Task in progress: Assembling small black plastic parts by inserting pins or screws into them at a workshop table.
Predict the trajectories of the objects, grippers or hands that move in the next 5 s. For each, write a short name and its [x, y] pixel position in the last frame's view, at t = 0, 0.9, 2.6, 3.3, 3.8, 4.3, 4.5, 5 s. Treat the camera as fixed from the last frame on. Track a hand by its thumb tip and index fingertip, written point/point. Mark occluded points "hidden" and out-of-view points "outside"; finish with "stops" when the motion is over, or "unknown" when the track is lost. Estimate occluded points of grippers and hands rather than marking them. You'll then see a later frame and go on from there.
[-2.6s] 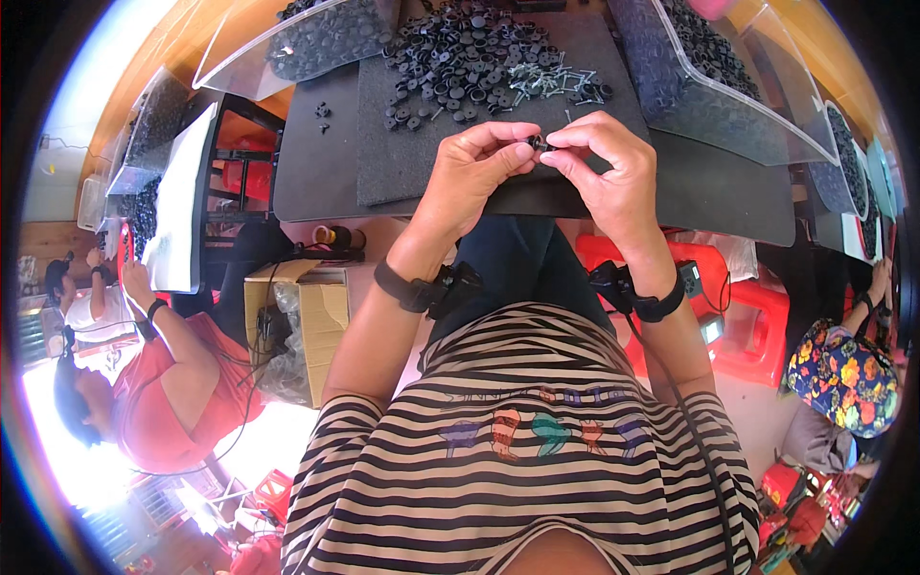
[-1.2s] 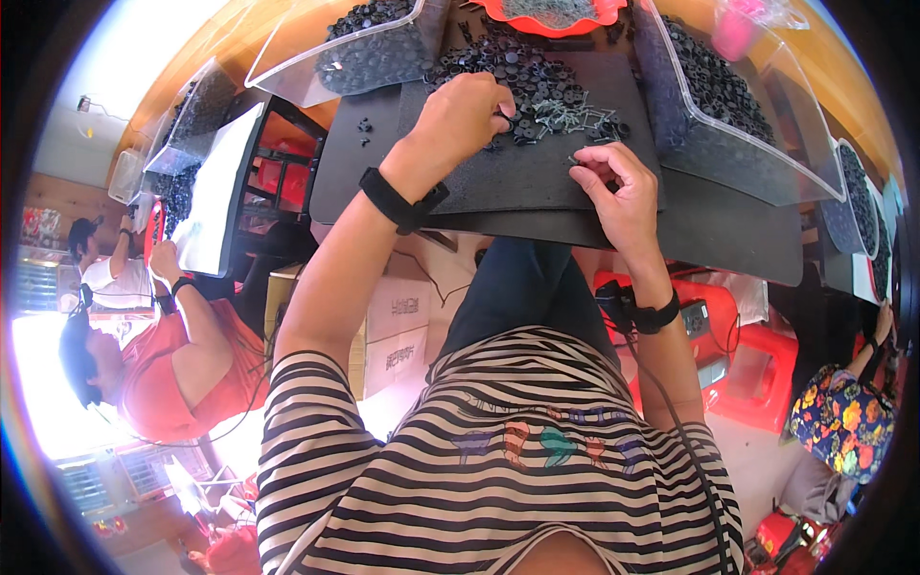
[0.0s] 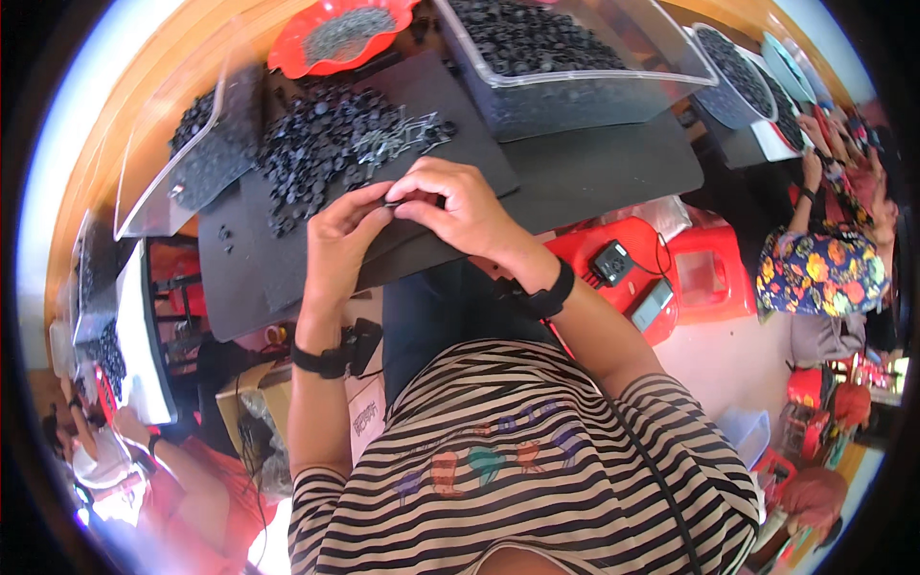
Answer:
left hand: [387, 214]/[386, 189] [372, 202]/[373, 180] [378, 206]/[387, 190] [378, 202]/[388, 187] [379, 205]/[389, 189] [389, 211]/[395, 193] [393, 215]/[397, 195] [396, 210]/[403, 197]
right hand: [400, 212]/[395, 197] [405, 199]/[407, 183] [399, 216]/[406, 198] stops

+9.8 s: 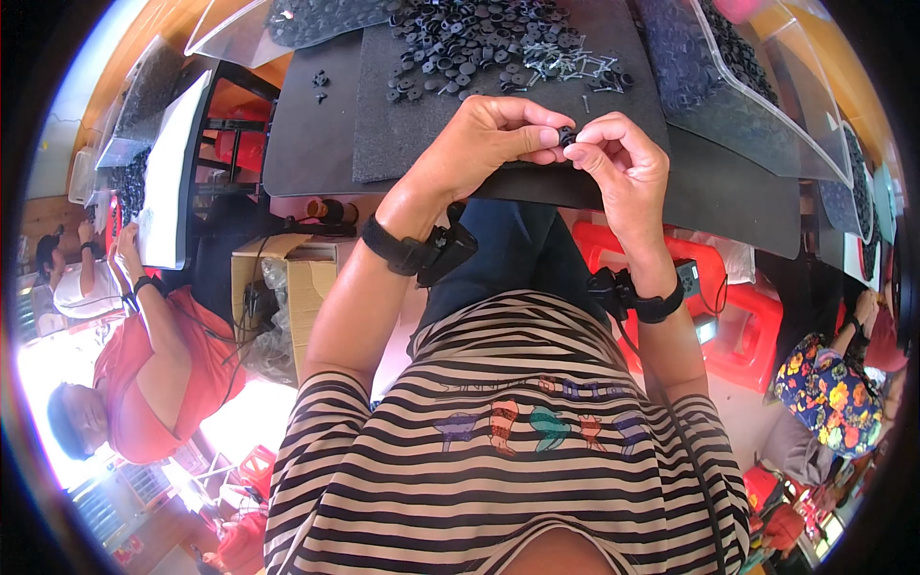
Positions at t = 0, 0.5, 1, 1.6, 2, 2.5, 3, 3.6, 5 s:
round black plastic part: [566, 137] [566, 137] [567, 135] [564, 128] [559, 124] [548, 109] [555, 112] [556, 116] [562, 126]
metal pin with black cap: hidden hidden hidden [577, 142] [580, 137] [572, 120] [569, 121] hidden hidden
left hand: [551, 134]/[563, 125] [551, 138]/[564, 126] [553, 136]/[565, 127] [549, 126]/[561, 117] [543, 121]/[558, 113] [530, 107]/[552, 95] [532, 109]/[552, 98] [533, 114]/[552, 101] [545, 126]/[557, 116]
right hand: [566, 147]/[577, 145] [566, 147]/[578, 148] [573, 147]/[581, 145] [566, 149]/[578, 145] [568, 148]/[585, 147] [563, 131]/[580, 123] [554, 129]/[574, 123] [554, 132]/[572, 128] [555, 141]/[580, 136]

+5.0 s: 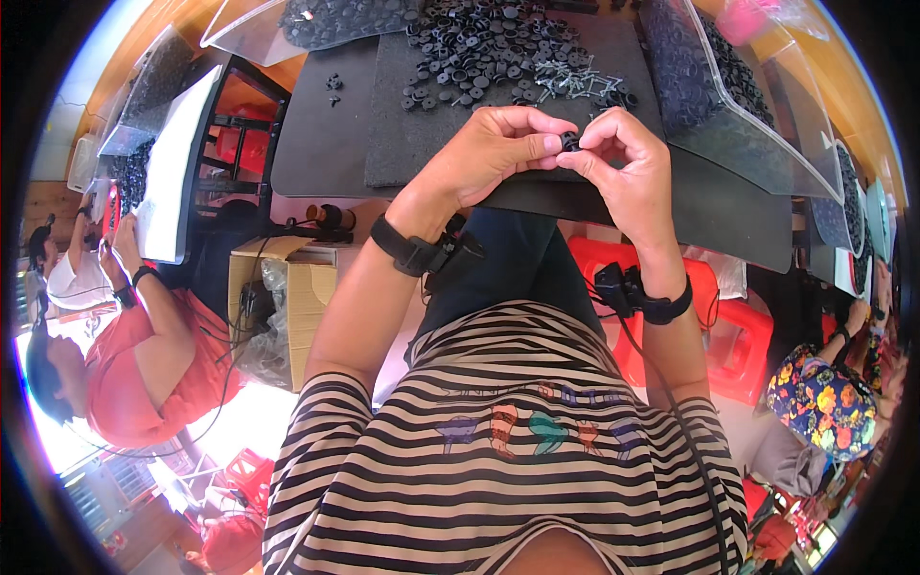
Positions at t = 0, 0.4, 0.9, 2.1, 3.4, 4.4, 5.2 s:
round black plastic part: hidden hidden hidden hidden [486, 105] [503, 110] [509, 121]
left hand: [553, 140]/[565, 131] [557, 146]/[568, 139] [560, 154]/[566, 153] [546, 138]/[559, 120] [475, 112]/[472, 96] [492, 115]/[504, 103] [495, 126]/[506, 110]
right hand: [563, 155]/[587, 150] [561, 165]/[588, 157] [562, 168]/[587, 164] [555, 166]/[575, 137] [574, 162]/[579, 137] [550, 117]/[550, 106] [545, 122]/[547, 117]

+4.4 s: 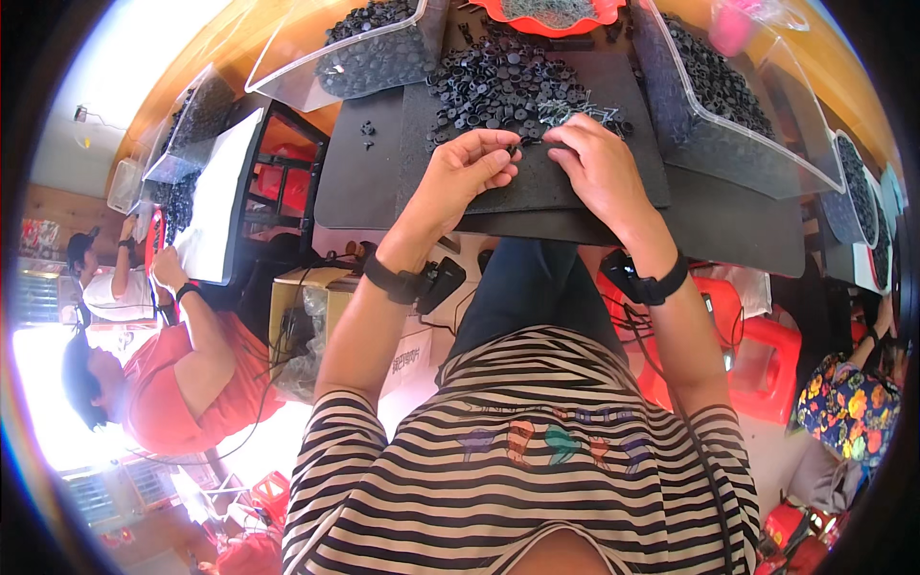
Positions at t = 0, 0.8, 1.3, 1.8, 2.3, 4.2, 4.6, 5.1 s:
round black plastic part: [513, 148] [518, 158] [527, 165] [530, 172] [544, 177] [538, 158] [542, 157] [547, 161]
small metal pin: hidden [536, 155] hidden hidden hidden [561, 161] stops
left hand: [504, 154]/[514, 142] [506, 163]/[515, 148] [519, 170]/[526, 157] [523, 175]/[531, 164] [534, 179]/[541, 167] [522, 165]/[531, 145] [527, 162]/[536, 142] [531, 166]/[540, 146]
right hand: [555, 151]/[554, 141] [549, 157]/[550, 152] [545, 171]/[543, 167] [539, 175]/[544, 167] [543, 185]/[550, 173] [567, 171]/[573, 155] [563, 173]/[571, 158] [559, 174]/[567, 161]

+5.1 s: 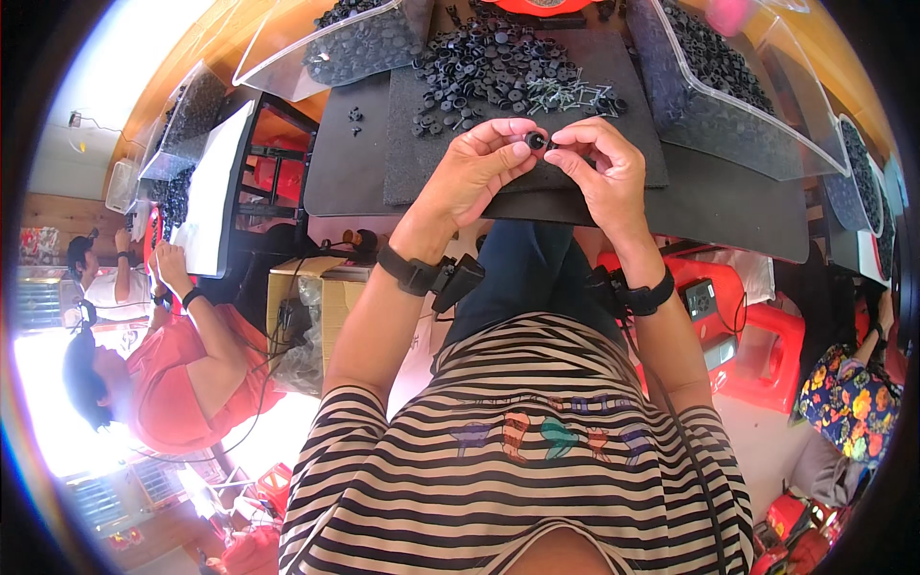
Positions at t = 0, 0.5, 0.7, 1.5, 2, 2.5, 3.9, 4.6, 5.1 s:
round black plastic part: [536, 141] [536, 143] [536, 144] [541, 151] [545, 160] stops
left hand: [519, 146]/[529, 125] [519, 148]/[529, 128] [519, 149]/[529, 129] [526, 156]/[535, 140] [534, 164]/[541, 148] [537, 171]/[546, 157] [538, 176]/[548, 148] [544, 171]/[529, 148] [547, 176]/[534, 150]
right hand: [549, 153]/[556, 140] [544, 157]/[551, 145] [544, 158]/[551, 146] [544, 163]/[556, 152] [546, 175]/[560, 157] [547, 178]/[565, 156] [547, 167]/[560, 152] [540, 170]/[561, 161] [546, 169]/[566, 160]

